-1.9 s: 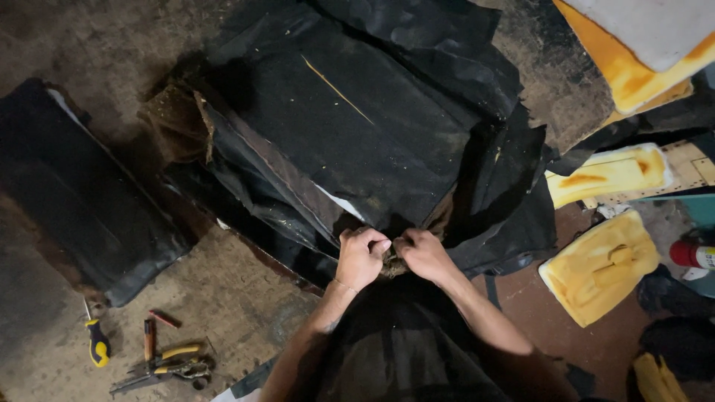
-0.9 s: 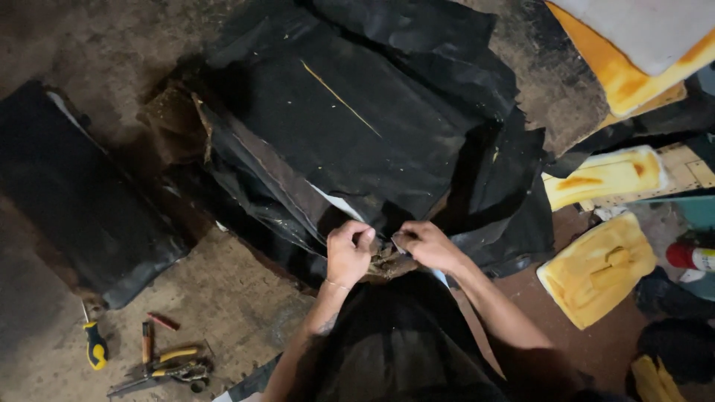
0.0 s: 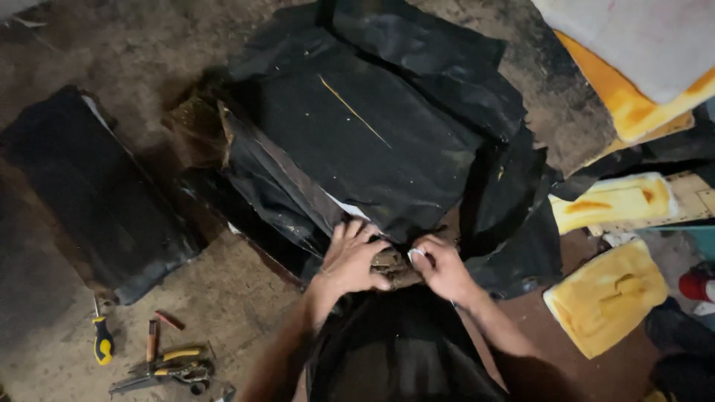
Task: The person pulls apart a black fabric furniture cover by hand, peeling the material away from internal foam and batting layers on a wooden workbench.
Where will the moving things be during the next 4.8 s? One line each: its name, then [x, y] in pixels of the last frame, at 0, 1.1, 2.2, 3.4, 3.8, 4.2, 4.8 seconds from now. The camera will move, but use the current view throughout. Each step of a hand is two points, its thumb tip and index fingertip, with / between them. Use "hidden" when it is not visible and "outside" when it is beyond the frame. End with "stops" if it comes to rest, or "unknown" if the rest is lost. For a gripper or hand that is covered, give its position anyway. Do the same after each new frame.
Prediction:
black fabric furniture cover: [369, 179] [415, 153] [453, 139] [412, 148] [403, 153] [404, 142] [399, 139]
small razor blade: [416, 257] [496, 190] [573, 189] [474, 193] [470, 202] [500, 173] [479, 172]
left hand: [390, 278]/[387, 243] [445, 222]/[440, 204] [451, 177]/[452, 163] [432, 221]/[437, 219] [440, 233]/[441, 233] [483, 186]/[455, 193] [460, 187]/[451, 181]
right hand: [414, 251]/[416, 261] [496, 182]/[496, 193] [571, 173]/[565, 173] [471, 189]/[469, 194] [464, 194]/[463, 200] [501, 162]/[497, 170] [481, 167]/[482, 172]

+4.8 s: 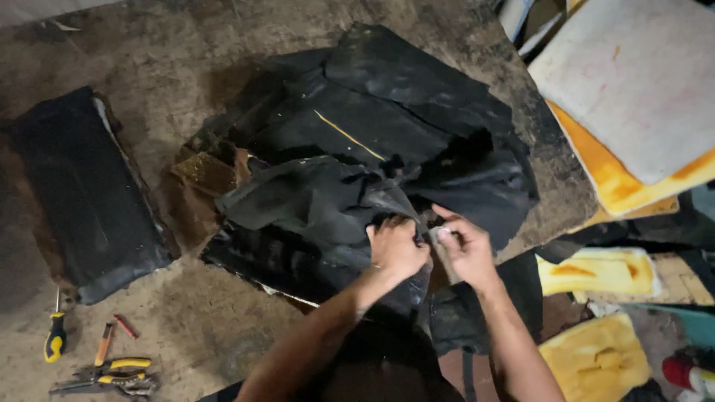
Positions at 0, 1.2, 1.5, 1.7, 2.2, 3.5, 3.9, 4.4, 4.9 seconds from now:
small razor blade: [438, 234] [417, 253] [409, 247] hidden hidden [398, 235] [396, 251] [391, 252] [390, 248]
left hand: [422, 244]/[415, 237] [406, 260]/[397, 256] [392, 260]/[385, 254] [391, 261]/[383, 256] [380, 264]/[372, 259] [373, 255]/[385, 240] [359, 257]/[370, 240] [353, 263]/[366, 243] [347, 264]/[356, 248]
right hand: [440, 229]/[441, 234] [411, 249]/[412, 253] [407, 246]/[408, 251] [403, 247]/[405, 253] [398, 243]/[398, 249] [398, 228]/[399, 240] [387, 241]/[391, 251] stops

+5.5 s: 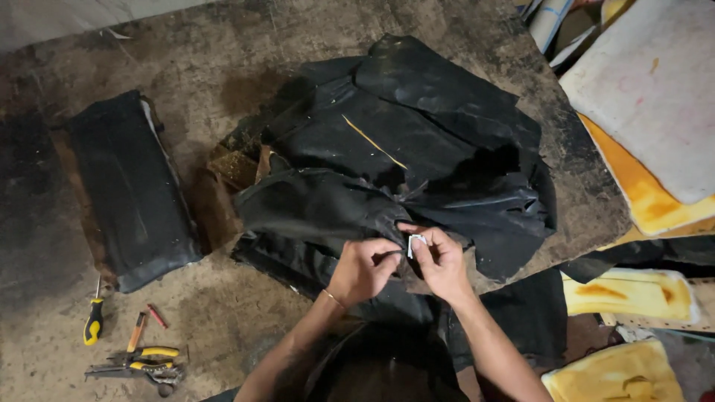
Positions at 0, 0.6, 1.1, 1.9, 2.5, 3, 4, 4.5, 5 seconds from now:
small razor blade: [416, 245] [410, 247] [428, 243] [411, 254] [407, 256] [436, 242] [413, 254] [408, 264] [415, 259]
left hand: [400, 257]/[404, 253] [384, 256]/[387, 250] [391, 262]/[387, 247] [387, 253]/[390, 249] [370, 253]/[369, 244] [401, 253]/[397, 250] [388, 254]/[394, 262] [377, 250]/[377, 246] [410, 261]/[409, 252]
right hand: [413, 237]/[417, 253] [409, 238]/[415, 253] [424, 235]/[426, 248] [400, 245]/[405, 255] [406, 246]/[412, 257] [429, 233]/[429, 244] [407, 246]/[409, 258] [405, 259]/[410, 268] [406, 260]/[410, 257]

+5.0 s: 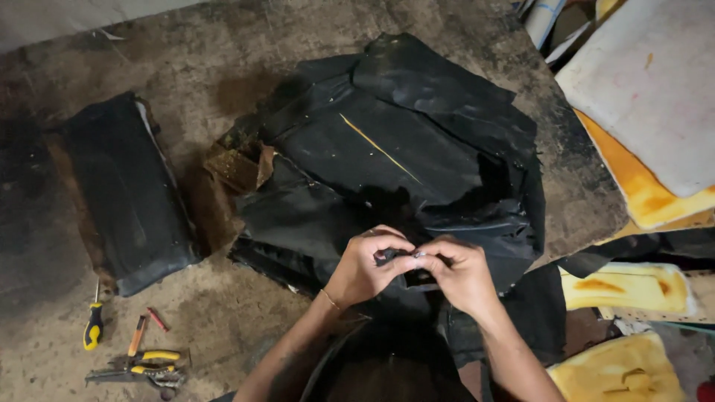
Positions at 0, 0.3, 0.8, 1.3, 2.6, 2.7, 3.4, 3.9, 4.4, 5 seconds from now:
small razor blade: [419, 256] [411, 259] [432, 264] hidden [420, 256] [419, 260] [413, 262] [405, 259] [404, 257] [411, 260]
left hand: [415, 258]/[413, 249] [410, 254]/[410, 257] [411, 254]/[413, 234] [402, 256]/[401, 239] [400, 264]/[405, 263] [399, 264]/[403, 263] [402, 259]/[409, 244] [403, 256]/[404, 257] [401, 252]/[402, 252] [400, 263]/[405, 243]
right hand: [410, 257]/[414, 254] [402, 271]/[413, 256] [439, 269]/[440, 260] outside/[605, 357] [413, 254]/[415, 260] [413, 257]/[413, 262] [414, 262]/[416, 266] [398, 266]/[404, 263] [399, 264]/[403, 264] [410, 255]/[413, 269]

